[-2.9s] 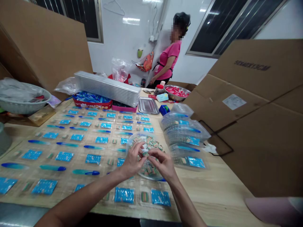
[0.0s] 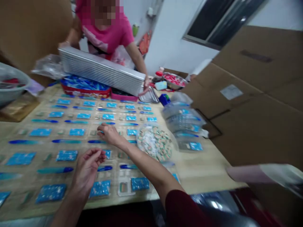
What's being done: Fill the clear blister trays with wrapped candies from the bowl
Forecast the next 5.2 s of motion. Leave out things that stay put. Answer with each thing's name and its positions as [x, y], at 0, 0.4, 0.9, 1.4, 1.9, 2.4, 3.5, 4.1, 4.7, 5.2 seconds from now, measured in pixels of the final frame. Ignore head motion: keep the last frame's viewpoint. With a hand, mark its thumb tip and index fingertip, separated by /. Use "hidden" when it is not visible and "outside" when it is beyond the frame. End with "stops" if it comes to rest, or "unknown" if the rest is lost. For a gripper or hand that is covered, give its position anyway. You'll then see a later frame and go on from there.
small stack of tan and green wrapped candies: hidden hidden hidden hidden [160, 142] [156, 139] [156, 142] [154, 143] [160, 147] [159, 147]
left hand: [104, 151]/[102, 150] [157, 151]/[156, 151] [157, 159]/[159, 158] [156, 156]/[158, 156] [163, 148]/[162, 144] [158, 142]/[157, 138] [160, 141]/[155, 140] [153, 142]/[151, 137] [162, 148]/[156, 142] [164, 149]/[157, 142]
right hand: [100, 133]/[99, 132] [164, 152]/[162, 152] [167, 158]/[162, 158] [169, 157]/[168, 156] [172, 149]/[171, 146] [167, 143]/[166, 140] [163, 141]/[164, 141] [160, 147]/[159, 138] [162, 154]/[156, 145] [161, 153]/[159, 144]

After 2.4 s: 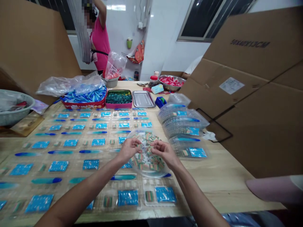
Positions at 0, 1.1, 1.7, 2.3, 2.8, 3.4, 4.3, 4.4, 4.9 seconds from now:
small stack of tan and green wrapped candies: [140, 146] [134, 150] [133, 151] [137, 156] [138, 156] [139, 157] [139, 155] [140, 155] [136, 157]
left hand: [143, 149]/[142, 145] [140, 148]/[137, 147] [135, 149]/[134, 144] [140, 156]/[138, 149] [143, 157]/[138, 149] [144, 159]/[139, 147] [145, 153]/[138, 145] [146, 152]/[138, 145] [141, 158]/[136, 146]
right hand: [150, 150]/[151, 147] [144, 148]/[147, 148] [140, 154]/[141, 144] [137, 162]/[135, 152] [139, 161]/[138, 151] [141, 159]/[136, 155] [142, 157]/[142, 147] [142, 156]/[140, 147] [139, 163]/[135, 153]

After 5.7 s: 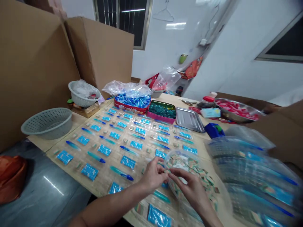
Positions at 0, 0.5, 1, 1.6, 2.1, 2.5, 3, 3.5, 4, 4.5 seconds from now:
small stack of tan and green wrapped candies: [167, 172] [123, 158] [117, 156] [115, 156] [116, 154] [117, 155] stops
left hand: [169, 176]/[165, 163] [123, 159]/[119, 152] [98, 156]/[97, 152] [107, 163]/[115, 156] [108, 161]/[117, 154] [116, 158]/[122, 152] [178, 177]/[175, 171] [180, 174]/[176, 170] [177, 173]/[175, 170] [175, 172]/[174, 170]
right hand: [170, 174]/[168, 172] [125, 157]/[125, 156] [119, 157]/[116, 158] [118, 157]/[116, 161] [119, 156]/[115, 159] [148, 162]/[145, 161] [188, 187]/[181, 181] [188, 181]/[179, 174] [184, 178]/[175, 170] [191, 179]/[188, 175]

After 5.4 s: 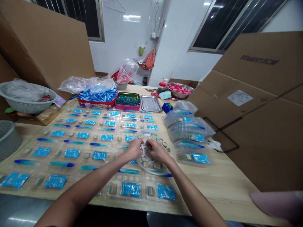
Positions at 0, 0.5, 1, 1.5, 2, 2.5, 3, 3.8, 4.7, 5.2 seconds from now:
small stack of tan and green wrapped candies: [143, 145] [147, 144] [148, 146] [148, 148] [149, 147] [151, 147] [151, 150] [155, 148] [154, 149] [154, 150]
left hand: [140, 150]/[144, 147] [142, 147]/[146, 147] [145, 152]/[148, 151] [144, 153]/[147, 152] [145, 151]/[147, 151] [154, 150]/[150, 148] [153, 155]/[152, 154] [158, 148]/[154, 148] [153, 152]/[154, 151] [158, 155]/[155, 155]
right hand: [150, 150]/[146, 148] [151, 152]/[147, 149] [152, 152]/[149, 150] [152, 152]/[149, 151] [153, 150]/[150, 150] [154, 151]/[150, 145] [151, 156]/[150, 153] [155, 148]/[152, 144] [156, 152]/[155, 148] [154, 154]/[155, 152]

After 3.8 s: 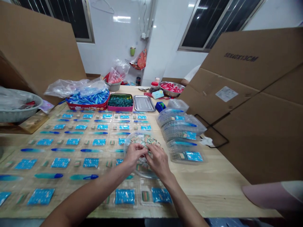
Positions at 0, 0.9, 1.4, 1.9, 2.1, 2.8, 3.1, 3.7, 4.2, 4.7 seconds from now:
small stack of tan and green wrapped candies: [147, 150] [145, 152] [146, 152] [91, 162] [17, 184] [46, 212] [53, 210] [54, 205] hidden hidden
left hand: [149, 150]/[146, 151] [145, 154]/[147, 153] [150, 157]/[147, 157] [95, 159]/[97, 160] [5, 183]/[31, 179] outside outside/[59, 223] [53, 221]/[57, 216] [70, 194]/[73, 198] [132, 155]/[131, 158]
right hand: [147, 151]/[144, 146] [148, 155]/[146, 150] [146, 157]/[147, 155] [119, 149]/[123, 149] [80, 170]/[87, 169] [61, 196]/[60, 202] [61, 198]/[62, 202] [58, 196]/[58, 201] [139, 149]/[138, 149] [145, 149]/[144, 151]

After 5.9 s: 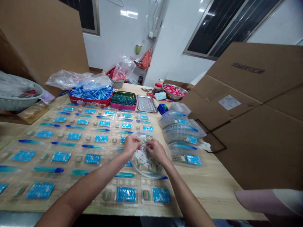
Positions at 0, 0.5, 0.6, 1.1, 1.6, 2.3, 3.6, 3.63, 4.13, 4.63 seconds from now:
small stack of tan and green wrapped candies: [142, 143] [143, 145] [143, 145] [136, 145] [135, 145] [140, 144] [140, 147] [140, 147] [137, 146] [141, 147]
left hand: [143, 143]/[142, 143] [142, 145]/[142, 145] [142, 146]/[143, 147] [138, 145]/[137, 144] [137, 145]/[137, 144] [142, 143]/[140, 143] [142, 147]/[141, 145] [142, 147]/[141, 145] [140, 145]/[137, 144] [141, 148]/[142, 147]
right hand: [148, 146]/[147, 147] [145, 149]/[146, 149] [145, 147]/[146, 147] [144, 137]/[142, 138] [141, 140]/[138, 138] [141, 144]/[142, 145] [142, 146]/[142, 148] [142, 146]/[142, 148] [148, 144]/[143, 144] [144, 150]/[146, 151]

